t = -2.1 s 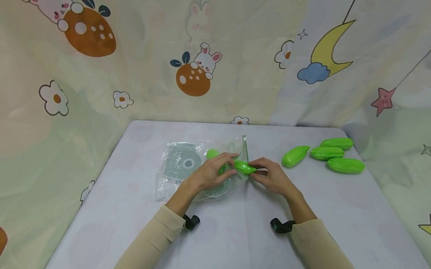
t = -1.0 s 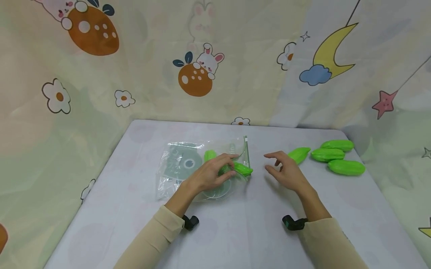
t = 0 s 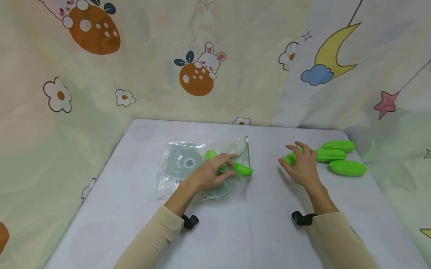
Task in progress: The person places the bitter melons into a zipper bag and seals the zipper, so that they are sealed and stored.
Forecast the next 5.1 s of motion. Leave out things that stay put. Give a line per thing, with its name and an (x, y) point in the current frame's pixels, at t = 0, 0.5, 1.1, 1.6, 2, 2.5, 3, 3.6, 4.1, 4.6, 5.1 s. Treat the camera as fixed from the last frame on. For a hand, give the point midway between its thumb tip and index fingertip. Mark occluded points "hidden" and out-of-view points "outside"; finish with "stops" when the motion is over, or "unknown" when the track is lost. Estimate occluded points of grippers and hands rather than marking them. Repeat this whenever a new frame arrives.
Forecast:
green bitter melon: (241, 169) (241, 169) (241, 169) (241, 169) (241, 169) (241, 169) (241, 169) (241, 169) (241, 169) (241, 169) (234, 177)
green bitter melon: (295, 158) (296, 156) (296, 155) (292, 156) (290, 153) (283, 154) (276, 155) (265, 160) (259, 166) (255, 169) (250, 171)
right hand: (287, 155) (291, 154) (292, 160) (293, 163) (293, 157) (286, 157) (278, 158) (268, 164) (262, 171) (260, 174) (258, 177)

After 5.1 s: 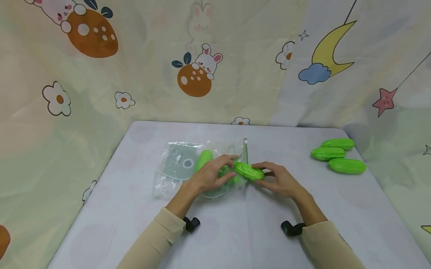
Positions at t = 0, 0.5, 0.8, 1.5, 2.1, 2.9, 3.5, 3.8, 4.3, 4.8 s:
green bitter melon: (204, 161) (202, 162) (200, 163) (197, 162) (196, 162) stops
green bitter melon: (232, 177) (229, 178) (226, 179) (223, 181) (220, 182) (218, 178) stops
green bitter melon: (249, 171) (247, 172) (245, 173) (242, 172) (237, 166) stops
green bitter melon: (347, 165) (347, 165) (347, 165) (347, 165) (347, 165) (347, 165) (347, 165) (342, 164) (341, 166) (338, 170)
left hand: (236, 173) (237, 173) (236, 172) (234, 171) (230, 168) (226, 164) (224, 163) stops
right hand: (256, 177) (255, 178) (254, 178) (251, 179) (258, 173) (290, 162) (316, 158) (329, 161) (336, 166) (340, 169)

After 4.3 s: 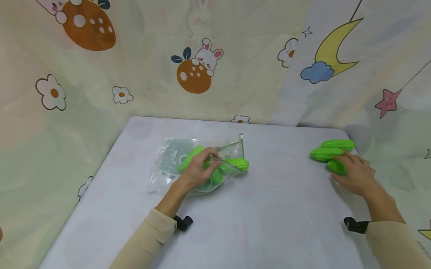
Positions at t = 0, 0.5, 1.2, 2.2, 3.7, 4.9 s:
green bitter melon: (341, 168) (338, 171) (331, 167) (303, 154) (261, 156) (253, 164)
right hand: (336, 167) (340, 171) (331, 174) (303, 160) (263, 164) (258, 170)

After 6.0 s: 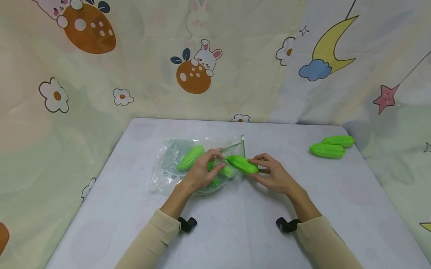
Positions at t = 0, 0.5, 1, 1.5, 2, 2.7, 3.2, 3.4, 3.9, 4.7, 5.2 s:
green bitter melon: (327, 151) (327, 151) (327, 151) (327, 151) (327, 151) (327, 151) (322, 151) (322, 151) (319, 155) (309, 156) (302, 155)
right hand: (251, 170) (250, 172) (249, 171) (262, 164) (287, 154) (309, 149) (316, 152) (318, 154) (320, 157) (308, 160) (302, 160)

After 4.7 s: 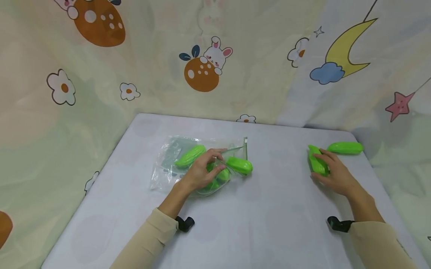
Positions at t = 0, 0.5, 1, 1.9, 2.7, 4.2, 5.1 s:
green bitter melon: (191, 156) (191, 156) (191, 156) (191, 156) (191, 156) (190, 157) (182, 156)
green bitter melon: (211, 184) (211, 184) (211, 184) (211, 184) (211, 184) (190, 172) (181, 174)
green bitter melon: (222, 174) (222, 174) (222, 174) (222, 174) (222, 174) (218, 175) (195, 163)
green bitter melon: (239, 166) (239, 166) (239, 166) (239, 166) (239, 166) (230, 170) (220, 174)
green bitter melon: (318, 161) (310, 160) (303, 157) (285, 154) (271, 156) (247, 165) (240, 168)
right hand: (316, 165) (310, 165) (302, 163) (285, 160) (270, 161) (253, 170) (246, 172)

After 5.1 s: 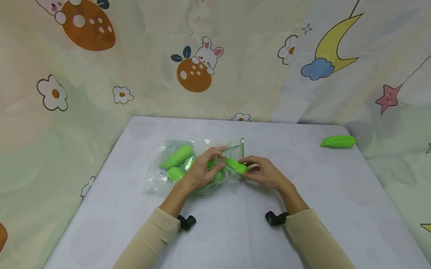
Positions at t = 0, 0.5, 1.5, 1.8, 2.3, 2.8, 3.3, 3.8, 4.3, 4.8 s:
green bitter melon: (338, 142) (338, 142) (338, 142) (338, 142) (331, 142) (330, 146) (332, 151) (326, 154) (323, 155) (316, 155)
left hand: (226, 163) (225, 162) (220, 160) (220, 159) (218, 158) (218, 159) stops
right hand: (242, 170) (244, 169) (285, 147) (299, 143) (326, 144) (332, 147) (332, 152) (325, 156) (322, 159) (315, 159)

